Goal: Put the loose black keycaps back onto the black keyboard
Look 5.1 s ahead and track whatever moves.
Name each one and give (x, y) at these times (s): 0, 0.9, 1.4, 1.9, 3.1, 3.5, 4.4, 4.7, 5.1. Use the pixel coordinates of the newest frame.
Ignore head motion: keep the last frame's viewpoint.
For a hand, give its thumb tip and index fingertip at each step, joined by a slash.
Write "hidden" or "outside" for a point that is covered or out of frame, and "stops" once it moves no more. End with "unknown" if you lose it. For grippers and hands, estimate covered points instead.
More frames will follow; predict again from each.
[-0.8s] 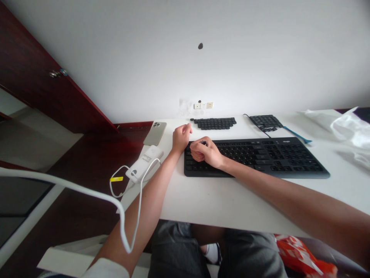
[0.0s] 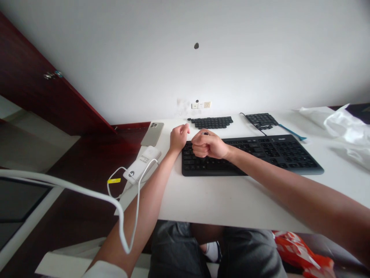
black pen-shaped keycap tool: (206, 134) (201, 144) (201, 141) (200, 140) (254, 119) (247, 122) stops
small black keycap: hidden hidden hidden hidden hidden hidden (191, 130) (197, 132) (200, 150)
left hand: (188, 124)/(187, 135) (188, 125)/(188, 135) (188, 126)/(188, 135) (191, 127)/(190, 130) (194, 128)/(195, 127) (195, 130)/(195, 129) (194, 133)/(194, 133) (196, 135)/(199, 133) (199, 154)/(202, 153)
right hand: (192, 146)/(208, 145) (192, 154)/(206, 155) (190, 151)/(203, 153) (189, 150)/(202, 153) (242, 115)/(247, 126) (238, 118)/(240, 128) stops

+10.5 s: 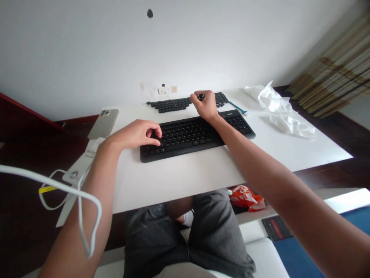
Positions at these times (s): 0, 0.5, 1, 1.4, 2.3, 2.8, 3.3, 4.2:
black pen-shaped keycap tool: (201, 97) (206, 91) (175, 60) (162, 107) (155, 114) (150, 123) (155, 116) (186, 93)
left hand: (159, 144)/(158, 140) (142, 107)/(136, 120) (143, 109)/(137, 120) (143, 111)/(137, 121) stops
right hand: (192, 96)/(199, 104) (195, 90)/(203, 99) (167, 24)/(166, 42) (138, 105)/(161, 114) (134, 115)/(155, 127) (134, 117)/(154, 129) (137, 118)/(154, 131) (176, 90)/(181, 105)

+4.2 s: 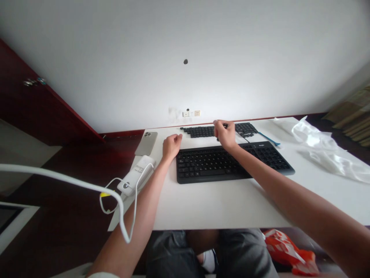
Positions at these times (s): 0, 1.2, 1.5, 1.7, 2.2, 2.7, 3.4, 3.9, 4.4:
black pen-shaped keycap tool: (224, 127) (232, 131) stops
small black keycap: hidden (188, 133) (186, 136) (185, 136) (189, 145) (190, 149) (191, 157) stops
left hand: (182, 135)/(177, 144) (184, 138)/(187, 133) (186, 138)/(185, 135) (186, 138)/(187, 133) (189, 147)/(190, 145) (191, 153)/(193, 153) (194, 161)/(194, 160) stops
right hand: (215, 123)/(219, 135) (224, 126)/(227, 136) (224, 127)/(225, 135) stops

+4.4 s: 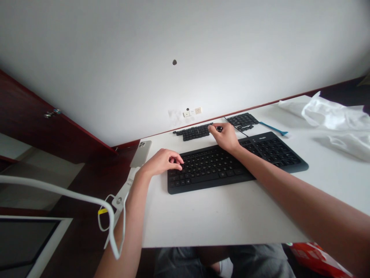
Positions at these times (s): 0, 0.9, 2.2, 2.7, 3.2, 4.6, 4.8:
black pen-shaped keycap tool: (219, 129) (218, 129) (218, 130) (214, 132) hidden (175, 153) (175, 155)
left hand: (183, 169)/(183, 165) (184, 168)/(181, 167) (181, 151)/(179, 153) (170, 140)/(166, 149) (170, 139)/(168, 149) stops
right hand: (210, 127)/(212, 135) (209, 127)/(212, 135) (209, 128)/(214, 136) (203, 131)/(211, 138) (168, 134)/(184, 141) (162, 154)/(177, 163) (163, 156)/(176, 166)

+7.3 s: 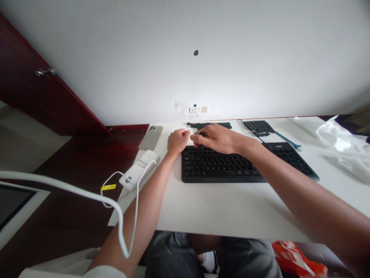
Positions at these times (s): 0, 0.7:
black pen-shaped keycap tool: (203, 135) (199, 144)
right hand: (191, 140)/(200, 149) (193, 154)/(195, 152)

